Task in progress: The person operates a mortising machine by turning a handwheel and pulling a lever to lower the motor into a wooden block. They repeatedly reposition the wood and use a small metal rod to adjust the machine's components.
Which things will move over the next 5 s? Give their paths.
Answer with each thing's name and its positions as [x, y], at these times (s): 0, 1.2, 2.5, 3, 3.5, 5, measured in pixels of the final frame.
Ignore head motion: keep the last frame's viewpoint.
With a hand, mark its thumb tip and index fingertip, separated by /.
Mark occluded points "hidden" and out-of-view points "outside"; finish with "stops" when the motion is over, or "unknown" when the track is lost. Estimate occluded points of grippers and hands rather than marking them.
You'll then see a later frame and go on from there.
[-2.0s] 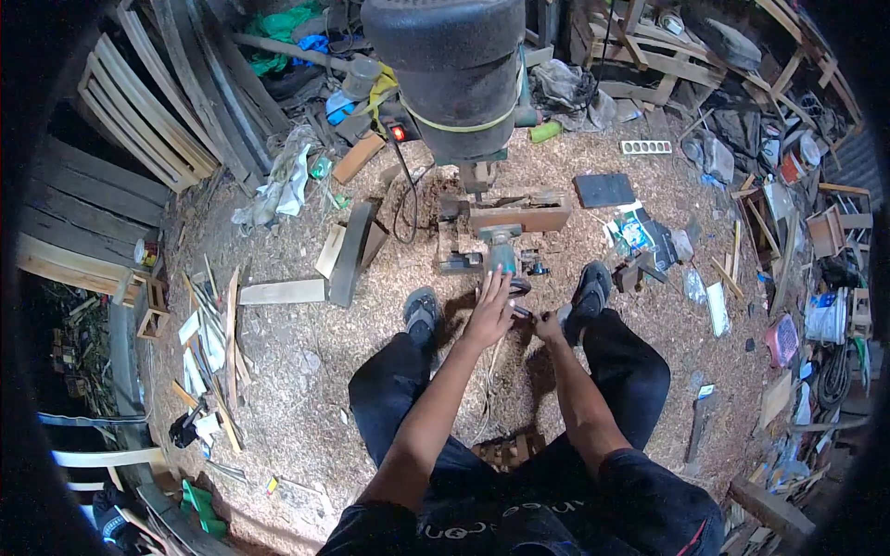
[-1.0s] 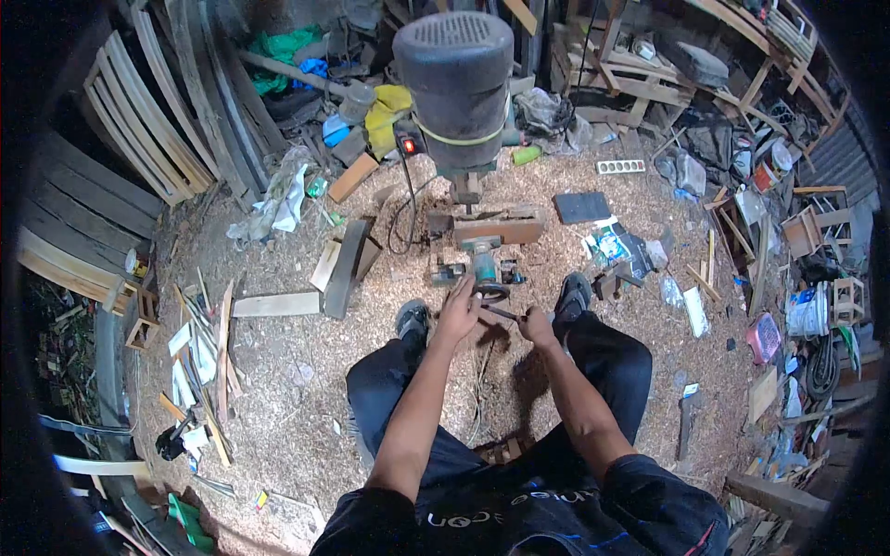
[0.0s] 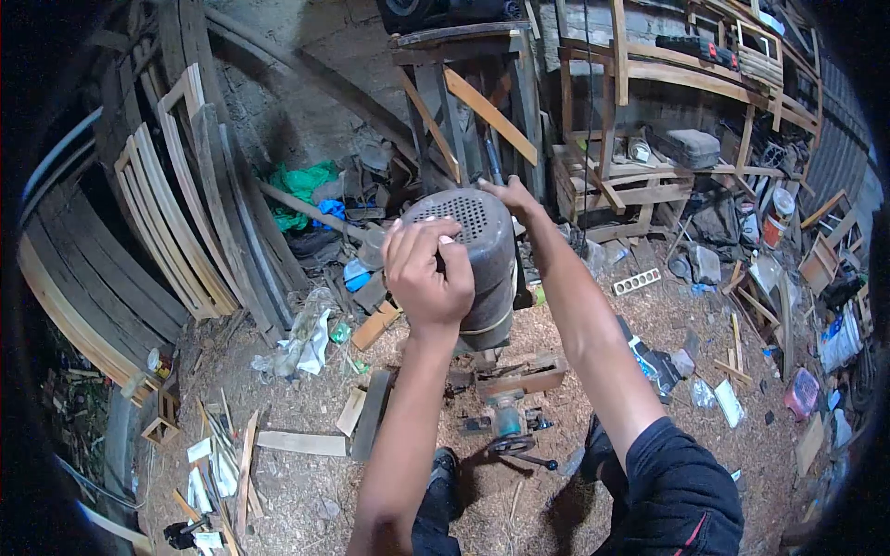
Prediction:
green feed lever with black grip: [494, 164] [546, 417] [535, 348] [520, 242] [516, 212] hidden
gray mortiser motor head: [473, 264] [486, 298] [487, 284] [484, 279] [484, 280] [470, 302]
left hand: [444, 239]/[452, 230] [461, 290]/[466, 284] [454, 275]/[461, 272] [449, 265]/[458, 255] [448, 264]/[457, 255] [507, 425]/[503, 425]
right hand: [483, 177]/[501, 184] [553, 466]/[557, 423] [559, 312]/[551, 298] [505, 186]/[522, 158] [516, 232]/[520, 226] [538, 420]/[547, 419]

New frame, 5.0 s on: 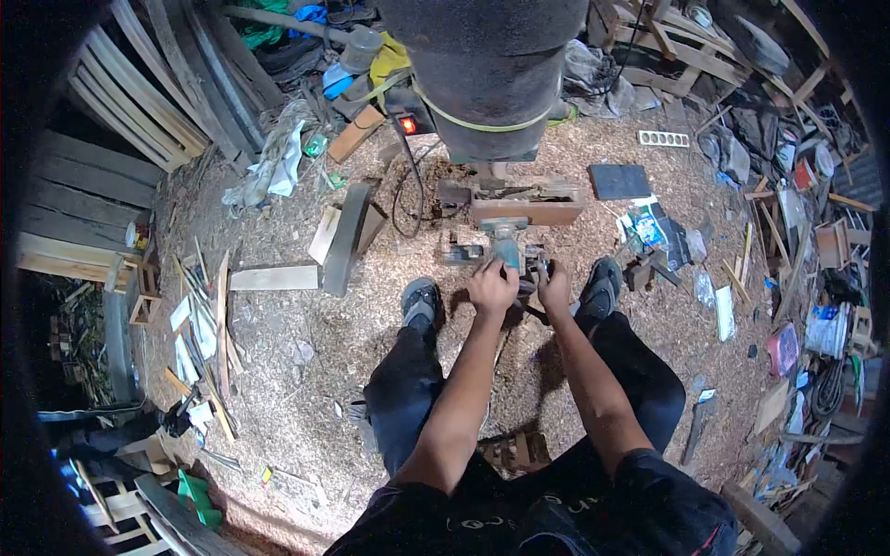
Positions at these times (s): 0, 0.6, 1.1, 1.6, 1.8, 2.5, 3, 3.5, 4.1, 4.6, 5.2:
right hand: [541, 262]/[550, 262] [551, 264]/[548, 269] [559, 267]/[546, 275] [564, 258]/[548, 278] [588, 266]/[559, 273] [575, 266]/[560, 266] [536, 269]/[541, 271] [538, 264]/[545, 269] [531, 266]/[550, 272] [536, 263]/[545, 261] [557, 259]/[536, 270]

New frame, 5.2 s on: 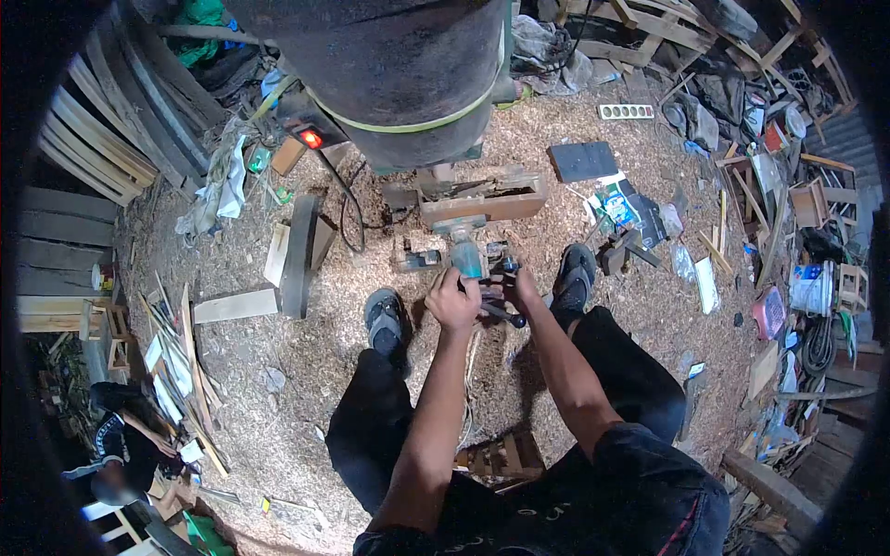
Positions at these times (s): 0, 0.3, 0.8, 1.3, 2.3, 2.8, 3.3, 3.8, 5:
round metal handwheel: [483, 292] [483, 294] [481, 294] [481, 295] [474, 302] [448, 303] [448, 303] [427, 306] [423, 310]
metal crank rod with black ball knob: [502, 314] [503, 314] [503, 314] [503, 314] [496, 306] [442, 325] [440, 312] [422, 313] [425, 311]
left hand: [466, 273]/[460, 275] [466, 273]/[459, 274] [467, 272]/[459, 276] [466, 272]/[459, 276] [452, 281]/[454, 277] [383, 311]/[409, 303] [417, 317]/[409, 309] [394, 317]/[384, 307] [417, 323]/[405, 326]
right hand: [524, 254]/[502, 268] [524, 266]/[516, 277] [524, 263]/[517, 272] [522, 258]/[512, 270] [519, 293]/[510, 310] [438, 332]/[442, 324] [481, 307]/[485, 295] [449, 307]/[444, 291] [447, 303]/[447, 290]

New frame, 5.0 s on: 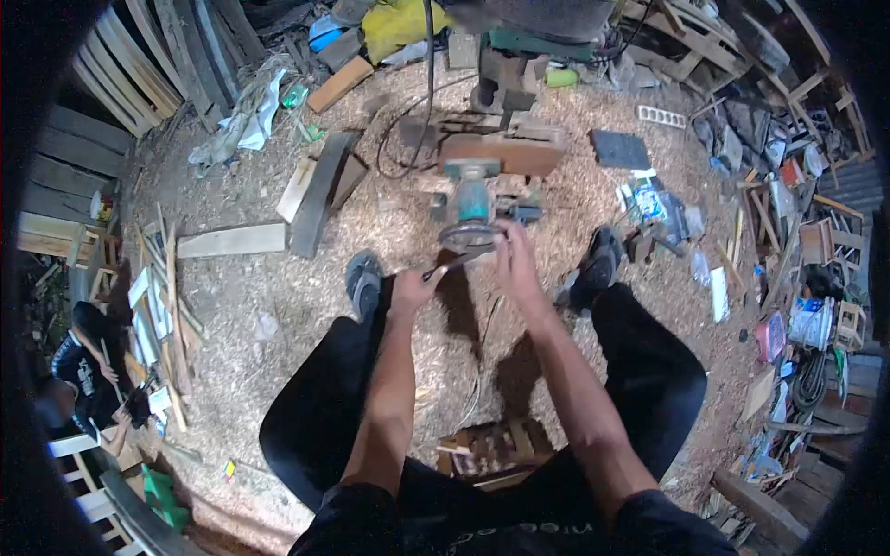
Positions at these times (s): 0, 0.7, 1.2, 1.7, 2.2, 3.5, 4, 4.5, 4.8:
round metal handwheel: [471, 236] [503, 252] [503, 252] [503, 252] [506, 224] [501, 235] [504, 232] [498, 230] [491, 231]
metal crank rod with black ball knob: [451, 264] [471, 261] stops
left hand: [446, 270]/[429, 275] [463, 229]/[451, 228] [465, 13]/[432, 12] [475, 99]/[456, 99] [495, 195]/[487, 211] [472, 200]/[476, 213] [480, 198]/[481, 211] [467, 196]/[468, 199] [467, 214]/[465, 224]
right hand: [496, 237]/[496, 224] [525, 246]/[526, 237] [590, 79]/[606, 76] [589, 129]/[592, 127] [516, 213]/[516, 219] [528, 217]/[517, 234] [525, 220]/[514, 227] [521, 214]/[512, 217] [509, 215]/[513, 216]

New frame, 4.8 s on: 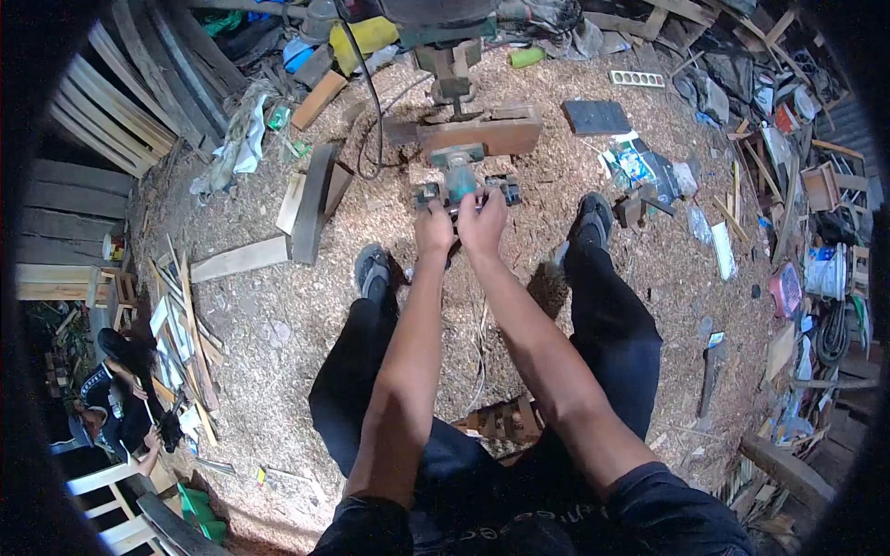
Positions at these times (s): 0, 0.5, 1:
left hand: [437, 199]/[440, 210] [444, 185]/[439, 190] [429, 184]/[444, 185]
right hand: [473, 194]/[480, 194] [491, 198]/[489, 197] [500, 204]/[502, 214]

